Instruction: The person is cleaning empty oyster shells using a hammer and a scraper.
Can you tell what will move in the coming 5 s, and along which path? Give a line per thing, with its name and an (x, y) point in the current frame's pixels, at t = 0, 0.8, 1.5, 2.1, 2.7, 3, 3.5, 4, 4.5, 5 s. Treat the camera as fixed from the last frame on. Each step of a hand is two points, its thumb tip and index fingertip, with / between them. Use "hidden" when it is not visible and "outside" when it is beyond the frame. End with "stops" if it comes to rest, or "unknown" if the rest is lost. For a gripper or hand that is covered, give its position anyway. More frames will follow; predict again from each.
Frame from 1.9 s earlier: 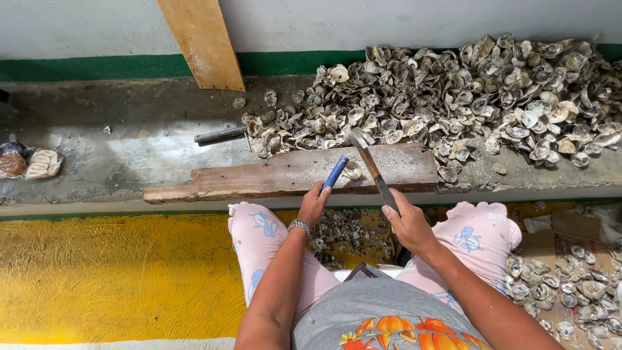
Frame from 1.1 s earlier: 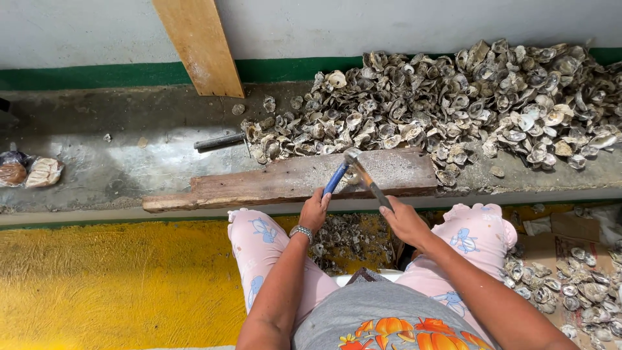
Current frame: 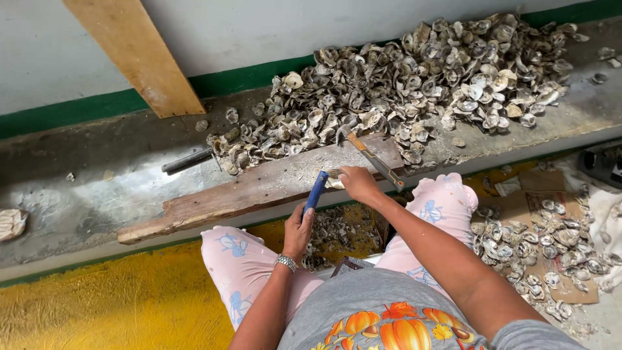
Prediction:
blue-handled scraper: (316, 192) (300, 188) (306, 188) (269, 173) (261, 172) (298, 186) (302, 182) (289, 178) (291, 175) (304, 176)
oyster shell: hidden hidden hidden hidden hidden hidden hidden (318, 149) (314, 172) (314, 172)
left hand: (313, 209)/(314, 206) (301, 203)/(299, 206) (307, 201)/(303, 204) (270, 188)/(268, 192) (267, 185)/(270, 192) (299, 206)/(291, 205) (288, 202)/(287, 196) (290, 194)/(284, 192) (286, 187)/(283, 186) (298, 188)/(293, 188)
right hand: (341, 176)/(340, 167) (456, 169)/(450, 156) (517, 219)/(516, 219) (376, 156)/(378, 157) (322, 139)/(321, 137) (294, 125)/(292, 120) (293, 143)/(288, 139) (321, 139)/(315, 148) (354, 166)/(363, 153) (365, 183)/(369, 182)

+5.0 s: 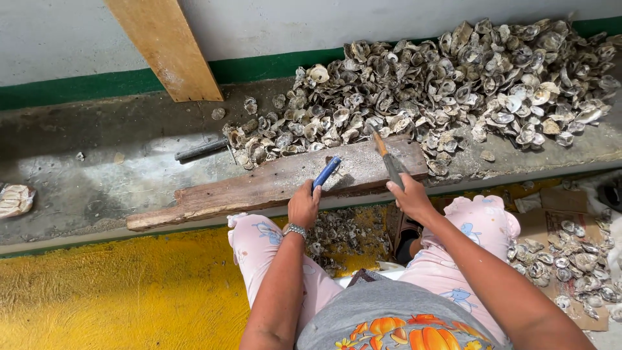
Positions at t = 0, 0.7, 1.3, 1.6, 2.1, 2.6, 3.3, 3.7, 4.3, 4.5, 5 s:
claw hammer with orange and gray handle: (389, 162) (386, 161) (383, 152) (383, 152) (383, 152) (383, 152) (383, 152) (383, 152) (384, 151) (378, 152) (354, 171)
blue-handled scraper: (326, 173) (326, 174) (337, 178) (324, 174) (281, 168) (272, 167) (275, 163) (284, 158) (313, 166) stops
oyster shell: (334, 166) (334, 166) (354, 171) (373, 167) hidden hidden hidden hidden hidden hidden hidden
oyster shell: hidden hidden hidden hidden hidden hidden (302, 111) (327, 158) (328, 169) stops
left hand: (319, 185)/(313, 184) (318, 187)/(312, 188) (326, 192)/(323, 186) (314, 187)/(312, 183) (287, 184)/(291, 185) (286, 180)/(277, 177) (286, 176)/(279, 173) (291, 173)/(288, 171) (310, 179)/(304, 176) stops
right hand: (389, 185)/(392, 183) (392, 185)/(397, 184) (356, 170)/(355, 168) (381, 171)/(378, 165) (517, 210)/(517, 213) (383, 141)/(379, 140) (309, 124)/(309, 117) (330, 158)/(330, 155) (387, 170)/(393, 166) (381, 173)/(384, 167) (367, 197)/(368, 194)

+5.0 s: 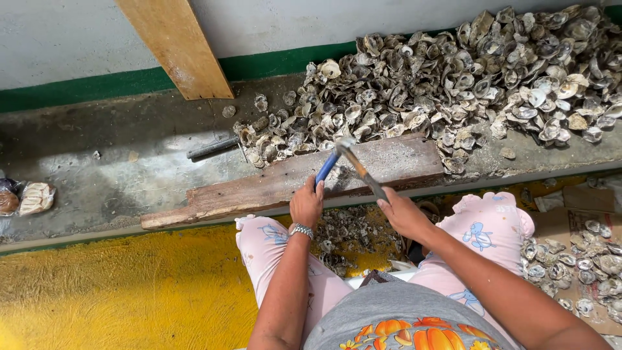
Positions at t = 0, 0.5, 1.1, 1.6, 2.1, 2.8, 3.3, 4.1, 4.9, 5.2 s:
claw hammer with orange and gray handle: (365, 176) (363, 178) (399, 164) (399, 164) (399, 164) (399, 164) (403, 147) (462, 118) stops
blue-handled scraper: (328, 167) (324, 173) (346, 179) (354, 186) (347, 193) (305, 185) (284, 186) (239, 148) (274, 165) (273, 164)
weathered wooden plank: (297, 182) (297, 182) (297, 182) (297, 182) (297, 182) (297, 182) (297, 182) (310, 166) stops
oyster shell: (336, 174) (336, 174) (368, 179) (371, 180) (393, 179) hidden hidden hidden hidden hidden
left hand: (321, 181)/(314, 177) (318, 184)/(313, 181) (338, 197)/(332, 190) (345, 205)/(339, 197) (344, 215)/(338, 205) (311, 199)/(313, 203) (291, 199)/(293, 202) (255, 163)/(246, 162) (270, 181)/(264, 163) (269, 186)/(262, 165)
right hand: (379, 202)/(380, 199) (378, 203)/(383, 203) (373, 179)/(382, 173) (373, 180)/(382, 185) (398, 185)/(404, 191) (533, 198)/(541, 191) (405, 170)/(413, 163) (415, 134)/(429, 134) (444, 118)/(438, 128) (440, 121)/(441, 137)

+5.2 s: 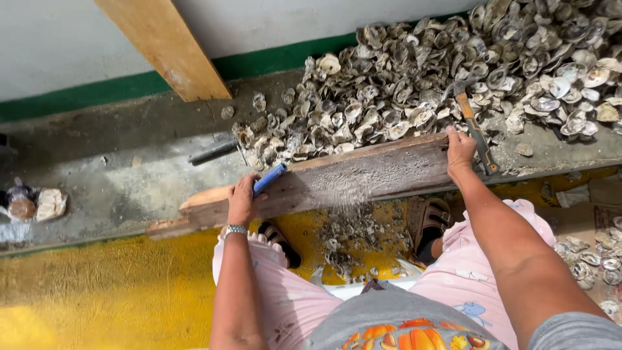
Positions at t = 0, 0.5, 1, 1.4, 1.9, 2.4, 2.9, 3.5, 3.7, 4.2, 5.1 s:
blue-handled scraper: (269, 178) (270, 186) (267, 183) (271, 180) (272, 176) (271, 173) (273, 181) (271, 189) (273, 186) (301, 198) (317, 178)
weathered wooden plank: (311, 183) (312, 189) (308, 180) (305, 184) (302, 186) (299, 189) (301, 190) (291, 195) stops
oyster shell: hidden hidden hidden hidden hidden hidden hidden hidden (347, 159) (362, 175) (363, 162)
left hand: (266, 201)/(257, 180) (271, 207)/(260, 182) (263, 193)/(253, 168) (267, 197)/(257, 169) (271, 193)/(261, 169) (270, 193)/(260, 171) (270, 203)/(260, 179) (267, 208)/(256, 182) (269, 205)/(257, 181) (301, 222)/(291, 213) (321, 198)/(310, 189)
right hand: (452, 125)/(453, 143) (450, 129)/(445, 142) (451, 136)/(436, 142) (452, 140)/(447, 148) (450, 137)/(441, 155) (437, 136)/(442, 149) (405, 214)/(414, 167) (349, 165)/(351, 161) (346, 156)/(355, 161) (364, 169)/(368, 172) (471, 149)/(482, 144)

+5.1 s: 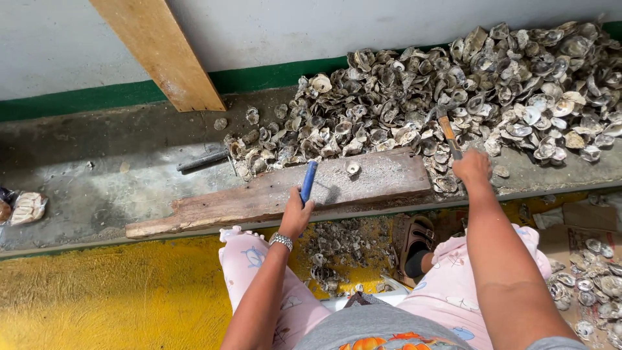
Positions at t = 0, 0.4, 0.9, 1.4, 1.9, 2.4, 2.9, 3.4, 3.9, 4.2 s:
claw hammer with orange and gray handle: (452, 143) (455, 141) (451, 129) (394, 189) (377, 190) (379, 193) (394, 158) (396, 163) stops
blue-handled scraper: (308, 181) (340, 168) (342, 176) (340, 177) (340, 181) (340, 182) (337, 186) (343, 239) (320, 213) (338, 225)
oyster shell: (352, 169) (352, 169) (352, 169) (352, 169) (352, 169) (352, 169) (350, 175) (359, 210) (363, 195) (356, 199)
left hand: (311, 200)/(302, 191) (335, 184)/(332, 175) (336, 189)/(333, 180) (335, 193)/(331, 182) (336, 194)/(333, 184) (335, 193)/(332, 184) (330, 202)/(327, 192) (332, 249)/(329, 233) (312, 228)/(310, 214) (322, 235)/(320, 221)
right hand: (453, 161)/(463, 157) (457, 168)/(474, 163) (442, 169)/(438, 161) (404, 225)/(406, 217) (395, 222)/(404, 215) (398, 220)/(405, 211) (407, 178)/(417, 169) (355, 220)/(356, 215) (365, 199)/(366, 199) (359, 205)/(357, 200)

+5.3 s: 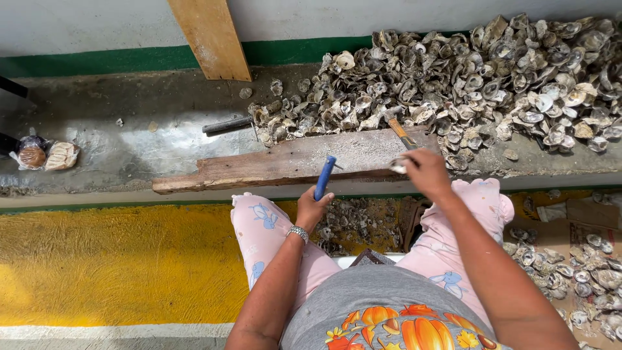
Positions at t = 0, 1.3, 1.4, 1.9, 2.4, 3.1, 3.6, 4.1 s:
claw hammer with orange and gray handle: (406, 140) (406, 140) (406, 140) (406, 140) (404, 141) (385, 154) (370, 154) (381, 154)
blue-handled scraper: (325, 177) (288, 155) (287, 157) (287, 154) (309, 152) (334, 150) (335, 150) (335, 155)
oyster shell: hidden hidden (326, 104) (343, 132) (349, 145) stops
left hand: (334, 194)/(328, 190) (299, 170)/(292, 173) (298, 170)/(291, 173) (296, 168)/(290, 169) (313, 167)/(304, 169) (329, 166)/(323, 158) stops
right hand: (402, 160)/(401, 157) (363, 122)/(359, 120) (338, 118)/(332, 107) (353, 134)/(353, 132) (412, 163)/(421, 146) (390, 179)/(396, 181) (377, 178)/(385, 177) (384, 176)/(390, 179)

